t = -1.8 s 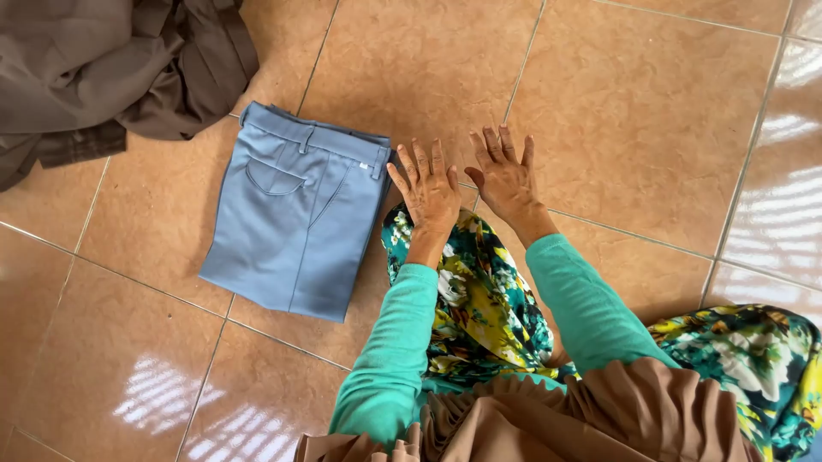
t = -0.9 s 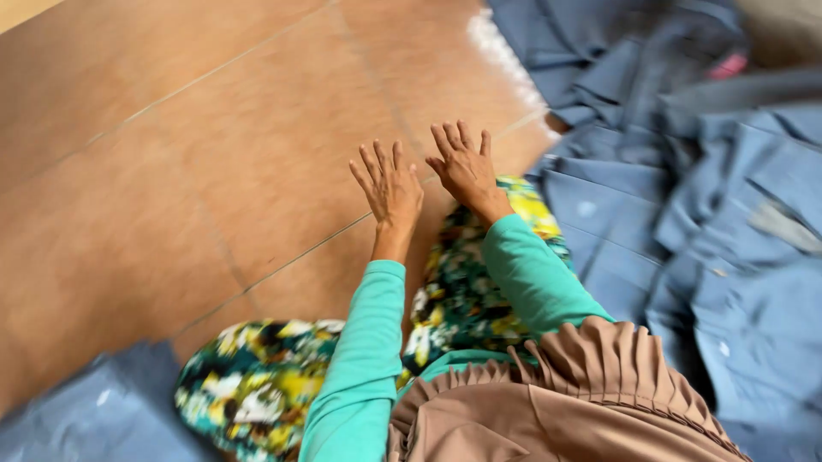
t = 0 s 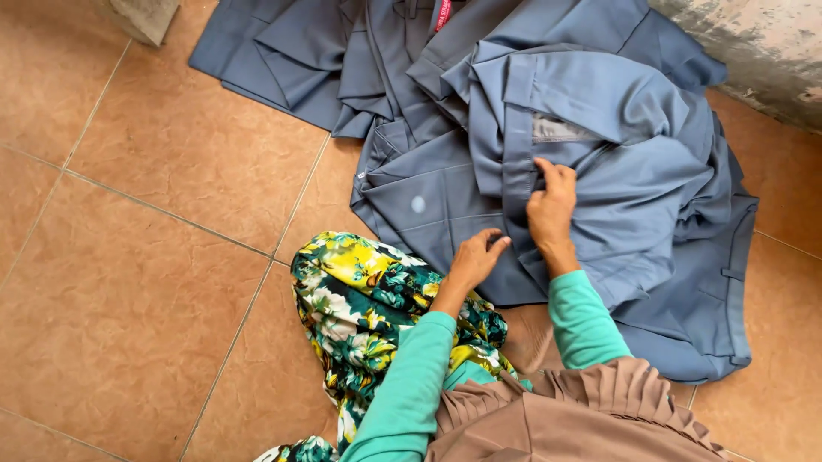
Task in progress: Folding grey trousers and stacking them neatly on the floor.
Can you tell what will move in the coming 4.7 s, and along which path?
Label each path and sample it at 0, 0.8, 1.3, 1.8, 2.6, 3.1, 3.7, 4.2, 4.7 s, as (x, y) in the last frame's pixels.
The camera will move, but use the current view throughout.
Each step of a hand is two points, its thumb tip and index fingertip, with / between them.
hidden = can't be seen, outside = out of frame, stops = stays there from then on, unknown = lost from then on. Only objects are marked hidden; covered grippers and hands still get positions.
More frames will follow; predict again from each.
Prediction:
grey-blue trousers: (597, 160) (536, 177) (536, 182) (517, 169) (337, 152) (257, 217) (174, 331) (144, 386) (137, 450)
left hand: (506, 240)/(498, 234) (371, 197)/(368, 188) (414, 193)/(406, 150) (387, 210)/(370, 149) (139, 217)/(117, 206) (169, 399)/(171, 399) outside (150, 445)/(183, 418) outside
right hand: (542, 194)/(534, 160) (514, 75)/(510, 59) (541, 54)/(522, 54) (430, 205)/(433, 197) (431, 57)/(432, 59) (316, 213)/(319, 211) (215, 363)/(216, 360) (208, 420)/(211, 418) (236, 389)/(237, 391)

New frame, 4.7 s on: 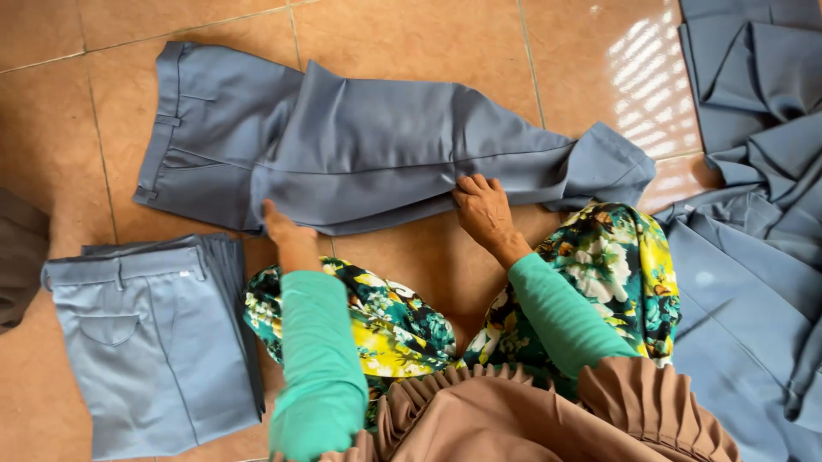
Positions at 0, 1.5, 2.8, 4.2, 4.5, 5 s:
grey-blue trousers: (379, 148) (344, 150) (339, 157) (408, 144) (500, 138) (397, 142)
left hand: (262, 197)/(278, 210) (275, 207)/(258, 228) (319, 203)/(291, 197) (453, 168)/(448, 152) (585, 182)/(584, 150) (379, 166)/(404, 157)
right hand: (460, 197)/(458, 199) (499, 209)/(492, 197) (529, 221)/(525, 198) (652, 132)/(701, 85) outside (471, 156)/(476, 85)

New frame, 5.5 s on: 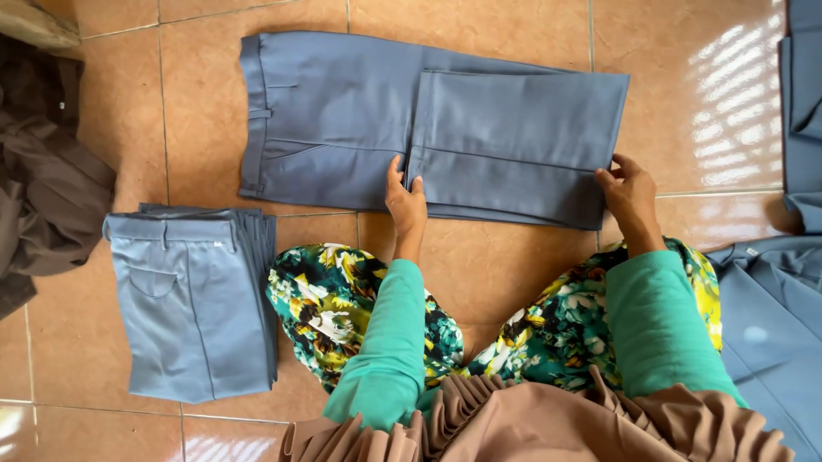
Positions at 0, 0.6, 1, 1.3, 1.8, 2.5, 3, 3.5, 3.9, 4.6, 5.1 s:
grey-blue trousers: (430, 131) (490, 145) (477, 164) (468, 169) (499, 163) (489, 165) (423, 187) (496, 150) (494, 155) (369, 164) (189, 302)
left hand: (418, 180)/(401, 154) (475, 224)/(476, 194) (542, 269)/(533, 271) (532, 294)/(540, 281) (432, 212)/(409, 198) (438, 220)/(409, 217) (397, 210)/(398, 198) (505, 220)/(504, 263) (478, 224)/(471, 221) (273, 229)/(254, 201) (193, 391)/(171, 396)
right hand: (600, 172)/(617, 155) (672, 148)/(674, 97) (449, 176)/(457, 128) (477, 235)/(486, 198) (518, 229)/(531, 185) (508, 265)/(520, 197) (501, 261)/(478, 225) (530, 215)/(521, 216) (531, 213)/(522, 210) (483, 60)/(485, 55) (247, 233)/(262, 204)

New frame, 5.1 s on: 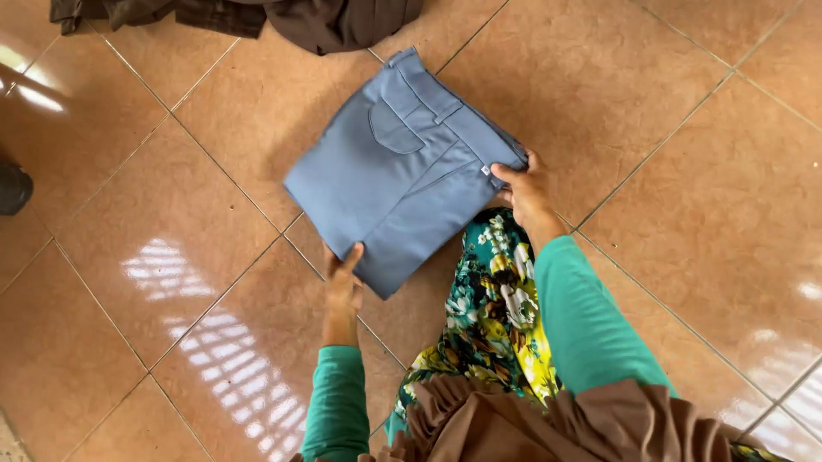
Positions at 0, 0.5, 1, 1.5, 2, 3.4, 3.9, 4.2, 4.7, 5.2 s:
left hand: (362, 241)/(332, 228) (361, 239)/(317, 231) (423, 191)/(405, 161) (457, 187)/(441, 156) (543, 192)/(540, 153) outside outside outside outside outside
right hand: (493, 163)/(516, 150) (488, 154)/(511, 132) (454, 166)/(456, 130) (468, 189)/(463, 151) (547, 197)/(560, 159) outside outside outside outside outside

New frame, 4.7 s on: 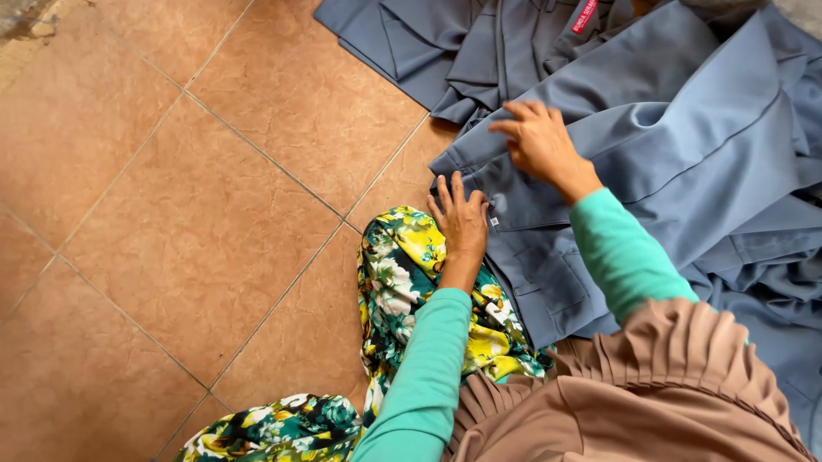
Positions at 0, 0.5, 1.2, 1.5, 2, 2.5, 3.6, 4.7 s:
grey-blue trousers: (642, 180) (608, 172) (556, 149) (457, 108) (349, 194) (286, 271) (131, 421) (182, 392)
left hand: (487, 207)/(479, 203) (448, 179)/(442, 172) (389, 161)/(388, 147) (246, 150)/(243, 129) (234, 331)/(236, 340) (202, 452)/(194, 450) outside outside
right hand: (511, 146)/(495, 131) (496, 144)/(484, 141) (525, 128)/(528, 117) (489, 49)/(491, 38) (385, 195)/(386, 200) (307, 303)/(308, 303) (309, 247)/(289, 244) (341, 272)/(342, 256)

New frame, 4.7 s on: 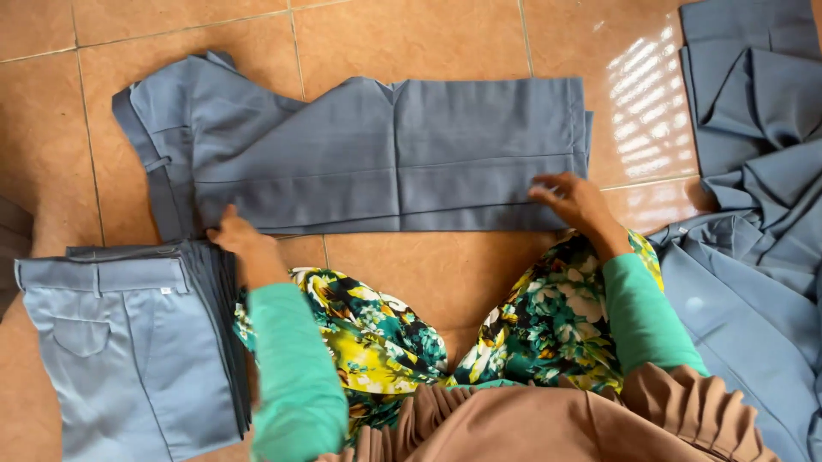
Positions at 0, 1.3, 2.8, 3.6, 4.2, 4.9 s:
grey-blue trousers: (360, 157) (370, 147) (382, 138) (505, 142) (425, 158) (391, 165)
left hand: (232, 205)/(224, 210) (388, 213)/(386, 202) (396, 216)/(401, 189) (600, 210)/(605, 182) (413, 193)/(406, 184) (421, 197)/(411, 168)
right hand: (535, 195)/(539, 183) (576, 176)/(584, 150) (568, 170)/(598, 160) outside (531, 168)/(537, 143) (545, 150)/(560, 128)

